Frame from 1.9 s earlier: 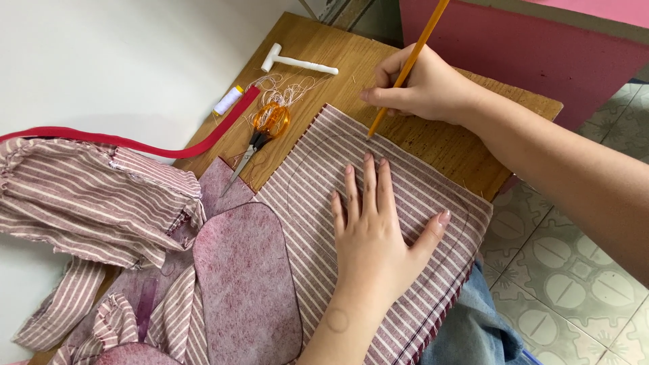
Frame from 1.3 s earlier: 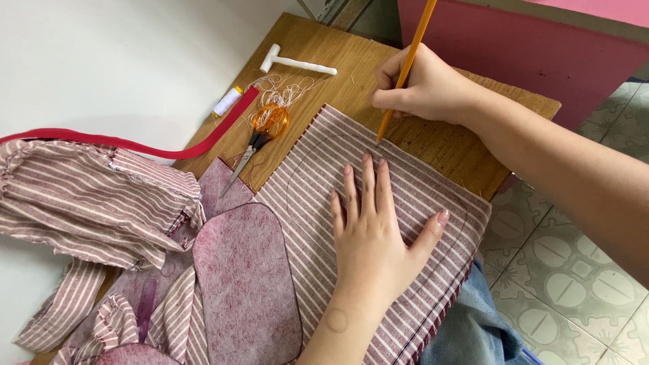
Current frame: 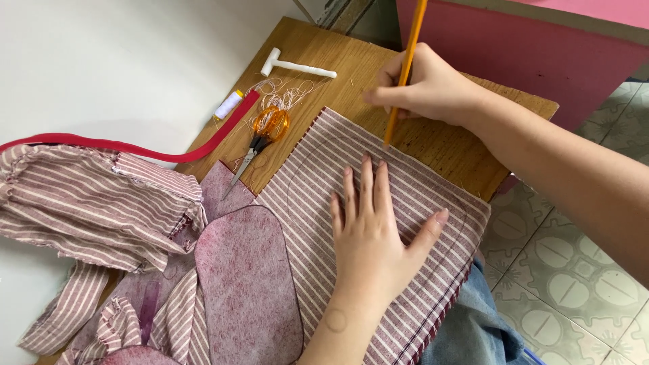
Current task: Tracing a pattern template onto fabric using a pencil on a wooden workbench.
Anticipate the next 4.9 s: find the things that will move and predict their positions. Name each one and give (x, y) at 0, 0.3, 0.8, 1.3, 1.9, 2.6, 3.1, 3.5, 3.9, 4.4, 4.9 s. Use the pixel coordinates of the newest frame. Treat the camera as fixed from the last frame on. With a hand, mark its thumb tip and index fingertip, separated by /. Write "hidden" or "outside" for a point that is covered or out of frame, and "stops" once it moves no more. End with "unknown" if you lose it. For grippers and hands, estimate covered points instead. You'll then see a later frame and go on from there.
left hand: (443, 213)/(380, 160) (417, 196)/(375, 159) (423, 200)/(374, 160) stops
right hand: (361, 98)/(385, 111) (365, 54)/(371, 84) (358, 75)/(390, 99) (359, 75)/(390, 99) (371, 78)/(393, 98) (378, 81)/(391, 100) (382, 83)/(395, 101) (383, 87)/(403, 103) (384, 91)/(403, 109) (365, 51)/(404, 81) (359, 64)/(379, 87)

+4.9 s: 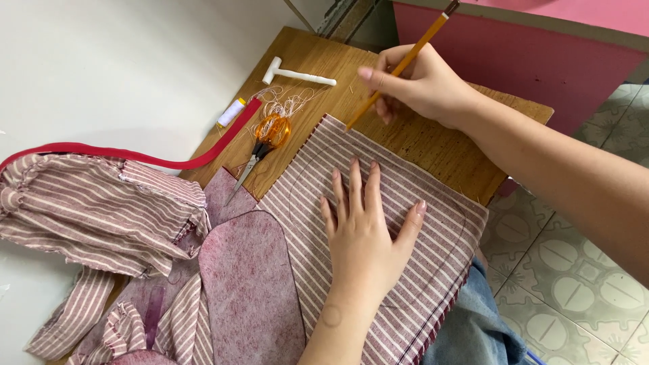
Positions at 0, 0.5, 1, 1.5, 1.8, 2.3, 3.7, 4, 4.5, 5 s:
orange pencil: (402, 65) (424, 47) (441, 75) (435, 77) (436, 78) (453, 81) (444, 86) (449, 83) (443, 87) (458, 75)
right hand: (357, 73)/(376, 94) (355, 57)/(399, 83) (368, 126)/(406, 136) (384, 133)/(418, 136) (387, 135)/(422, 135) (390, 131)/(427, 139) (399, 140)/(436, 139) (400, 136)/(434, 141) (400, 139)/(439, 136) (380, 115)/(411, 139)

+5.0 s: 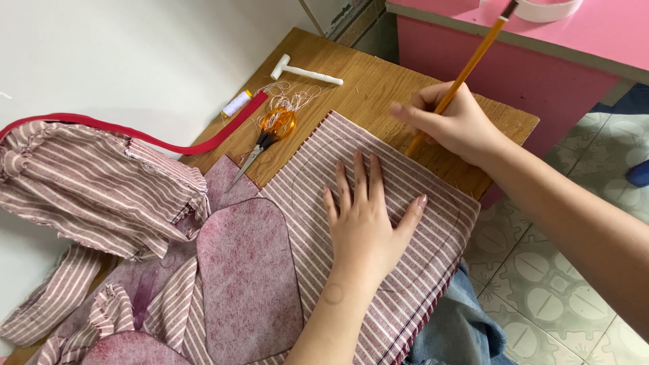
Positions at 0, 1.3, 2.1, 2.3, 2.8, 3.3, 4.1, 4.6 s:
orange pencil: (462, 77) (378, 73) (387, 72) (388, 88) (377, 80) stops
left hand: (423, 197)/(373, 152) (401, 190)/(372, 159) stops
right hand: (389, 109)/(415, 134) (350, 108)/(370, 115) (357, 69)/(353, 112) (328, 93)/(328, 107) (331, 114)/(350, 129) (333, 115)/(352, 129) (345, 117)/(362, 123) (347, 116)/(365, 121)

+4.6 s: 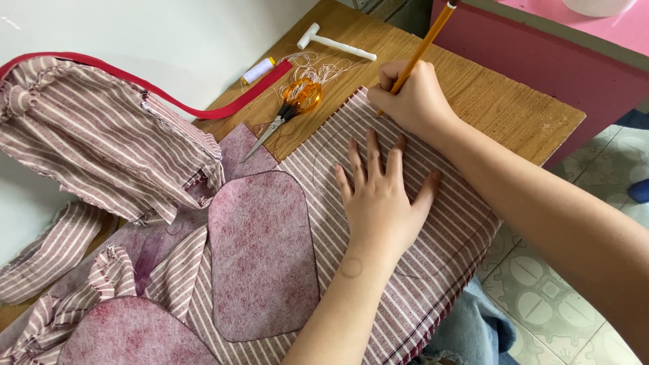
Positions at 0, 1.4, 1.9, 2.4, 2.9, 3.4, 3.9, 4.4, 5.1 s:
orange pencil: (418, 55) (428, 69) (417, 65) (413, 70) (411, 73) (433, 59) (422, 55) (391, 62) (388, 65)
left hand: (437, 173)/(401, 142) (425, 166)/(387, 132) (425, 169)/(387, 134) (425, 167)/(387, 133) (425, 168)/(387, 133) (425, 168)/(387, 134) (409, 160)/(372, 131) stops
right hand: (378, 93)/(399, 99) (368, 60)/(373, 87) (374, 77)/(394, 101) (369, 80)/(388, 104) (363, 81)/(389, 104) (361, 68)/(377, 83) (363, 77)/(372, 83) (360, 87)/(368, 99) (356, 92)/(367, 105)

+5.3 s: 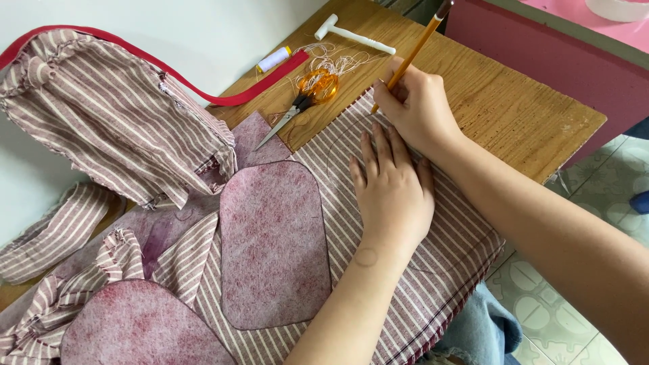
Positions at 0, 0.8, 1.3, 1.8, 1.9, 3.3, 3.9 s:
orange pencil: (412, 57) (404, 63) (414, 57) (392, 83) (386, 87) (390, 80) (391, 78)
left hand: (425, 161)/(391, 124) (424, 162)/(389, 124) (424, 160)/(390, 123) (428, 172)/(394, 135) (428, 181)/(395, 142) (428, 174)/(393, 138) (428, 174)/(395, 136)
right hand: (377, 83)/(386, 98) (367, 90)/(380, 102) (364, 85)/(378, 94) (342, 112)/(346, 103) (342, 119)/(345, 112) (351, 111)/(357, 107) (353, 108)/(358, 103)

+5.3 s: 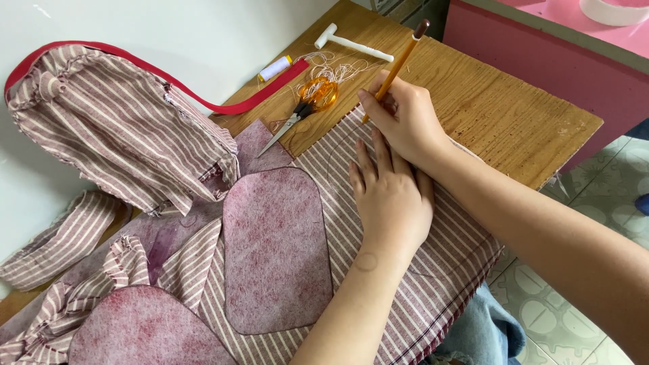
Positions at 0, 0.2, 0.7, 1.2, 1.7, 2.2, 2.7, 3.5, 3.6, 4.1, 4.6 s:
orange pencil: (396, 71) (395, 72) (391, 76) (390, 78) (388, 80) (415, 62) (383, 74) (350, 110) (349, 111) (349, 157) (337, 164)
left hand: (422, 196)/(399, 164) (424, 195)/(394, 144) (425, 195)/(401, 174) (427, 187)/(395, 149) (429, 176)/(394, 140) (424, 160)/(391, 128) (424, 170)/(394, 135) (415, 179)/(406, 156) (414, 178)/(407, 158) (409, 182)/(396, 158) (396, 174)/(384, 161)
right hand: (360, 98)/(369, 104) (357, 100)/(367, 105) (355, 102)/(363, 106) (353, 107)/(360, 109) (348, 107)/(357, 108) (363, 92)/(363, 91) (339, 98)/(338, 94) (321, 150)/(333, 152) (320, 151)/(332, 152) (311, 153)/(302, 142) (328, 155)/(310, 142)

